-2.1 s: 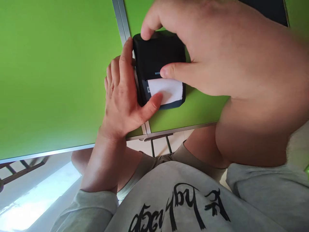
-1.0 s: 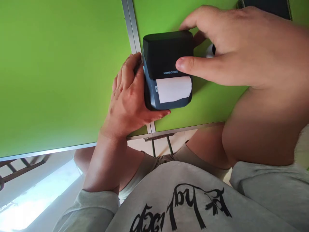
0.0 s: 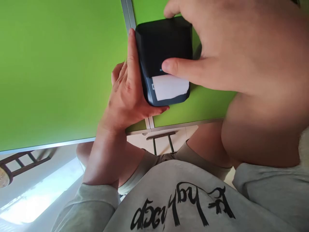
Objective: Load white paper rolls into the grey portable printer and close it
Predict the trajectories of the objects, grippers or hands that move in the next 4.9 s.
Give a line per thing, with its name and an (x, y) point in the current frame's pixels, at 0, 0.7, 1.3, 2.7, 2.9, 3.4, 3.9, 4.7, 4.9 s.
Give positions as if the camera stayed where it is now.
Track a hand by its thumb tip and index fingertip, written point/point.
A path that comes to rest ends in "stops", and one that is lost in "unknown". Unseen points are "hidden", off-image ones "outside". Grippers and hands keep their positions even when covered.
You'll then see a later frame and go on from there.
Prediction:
grey portable printer: (164, 61) (163, 73) (162, 71) (163, 69) (164, 70) (163, 69) (166, 70) (159, 70) (158, 70)
left hand: (165, 110)/(139, 29) (169, 113)/(142, 44) (174, 112)/(143, 52) (171, 109)/(139, 46) (173, 109)/(138, 47) (176, 107)/(136, 47) (179, 108)/(142, 44) (170, 109)/(128, 46) (169, 108)/(128, 46)
right hand: (163, 58)/(165, 19) (161, 68)/(160, 36) (169, 60)/(161, 37) (173, 55)/(161, 36) (173, 56)/(161, 37) (169, 51)/(163, 35) (176, 51)/(166, 34) (176, 52)/(163, 36) (174, 56)/(162, 36)

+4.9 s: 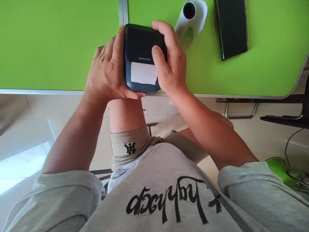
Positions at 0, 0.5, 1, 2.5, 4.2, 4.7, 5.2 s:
grey portable printer: (144, 59) (148, 56) (150, 71) (143, 74) (149, 70) (152, 69) (147, 49)
white paper roll with narrow core: (143, 73) (151, 71) (150, 68) (153, 93) (152, 88) (155, 86) (148, 69)
left hand: (150, 97)/(121, 29) (151, 102)/(123, 25) (134, 32)/(148, 42) (122, 73)/(132, 44) unknown
right hand: (153, 48)/(151, 25) (158, 41)/(151, 19) (154, 52)/(143, 45) (147, 40)/(135, 41) (163, 33)/(158, 38) (159, 40)/(160, 37) unknown

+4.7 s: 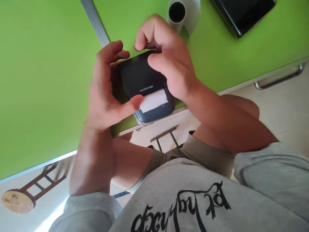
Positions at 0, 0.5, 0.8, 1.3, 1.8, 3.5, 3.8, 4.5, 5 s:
grey portable printer: (146, 86) (136, 70) (136, 68) (134, 65) (132, 67) (132, 70) (133, 70) (136, 69) (135, 70)
white paper roll with narrow core: (154, 101) (142, 87) (142, 87) (143, 87) (145, 88) (165, 9) (160, 18) stops
white paper roll with wide core: (177, 15) (177, 15) (177, 15) (177, 15) (177, 15) (177, 15) (177, 15) (192, 54) (193, 44)
left hand: (146, 104)/(130, 44) (105, 64)/(111, 51) (113, 63)/(118, 55) (107, 66)/(117, 54) (94, 70)/(117, 54) (98, 72)/(119, 53) (97, 72)/(118, 52) (100, 72)/(116, 52) (101, 72)/(117, 53)

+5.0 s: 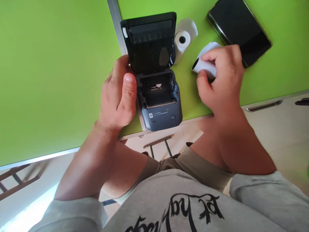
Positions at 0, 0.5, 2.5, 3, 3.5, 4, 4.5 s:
white paper roll with wide core: (205, 66) (200, 73) (229, 59) (225, 65) (214, 61) (166, 87) (161, 85)
right hand: (200, 73)/(200, 64) (191, 80)/(192, 61) (211, 64)/(225, 52) (207, 71)/(223, 57) (205, 67)/(212, 45) (163, 96)/(162, 84) (160, 93)/(161, 79)

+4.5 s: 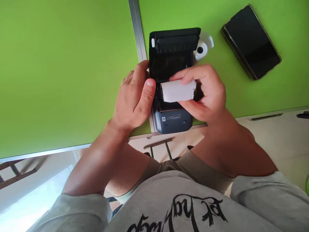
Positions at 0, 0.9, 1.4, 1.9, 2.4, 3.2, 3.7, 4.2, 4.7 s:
grey portable printer: (172, 84) (175, 75) (175, 75) (175, 75) (175, 75) (175, 75) (174, 87) (174, 95) (175, 102)
white paper roll with wide core: (178, 91) (177, 98) (174, 91) (172, 92) (177, 82) (169, 93) (171, 100) (174, 109) (177, 118)
left hand: (155, 83)/(159, 69) (183, 118)/(173, 88) (187, 116)/(187, 76) (184, 115)/(181, 75) (161, 94)/(156, 53) (159, 93)/(160, 53) unknown
right hand: (176, 98)/(178, 85) (178, 110)/(189, 98) (176, 98)/(179, 97) (176, 99)/(179, 101) (181, 91)/(182, 92) (175, 93)/(174, 99) (177, 117)/(175, 122) (230, 86)/(210, 104) (179, 91)/(201, 96)

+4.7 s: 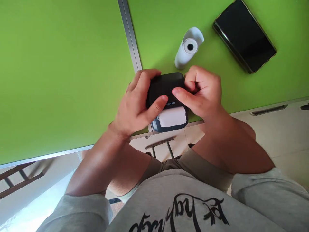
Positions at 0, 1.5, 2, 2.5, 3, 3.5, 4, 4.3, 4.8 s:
grey portable printer: (168, 101) (169, 102) (169, 102) (167, 102) (169, 98) (172, 94) (172, 94) (172, 94) (173, 89)
white paper roll with wide core: (172, 117) (173, 116) (171, 115) (172, 115) (174, 112) (177, 107) (178, 106) (177, 105) (173, 96)
left hand: (167, 101)/(166, 78) (170, 101)/(164, 77) (180, 119)/(148, 78) (176, 135)/(150, 84) (175, 131)/(153, 82) (178, 128)/(154, 86) (178, 127)/(155, 86) (180, 127)/(154, 86) (179, 124)/(152, 81)
right hand: (171, 89)/(194, 94) (168, 103)/(195, 94) (169, 93)/(193, 94) (172, 81)/(195, 92) (174, 76)/(199, 89) (184, 73)/(199, 87) (178, 76)/(196, 83) (179, 89)/(195, 79) (183, 80)/(206, 72)

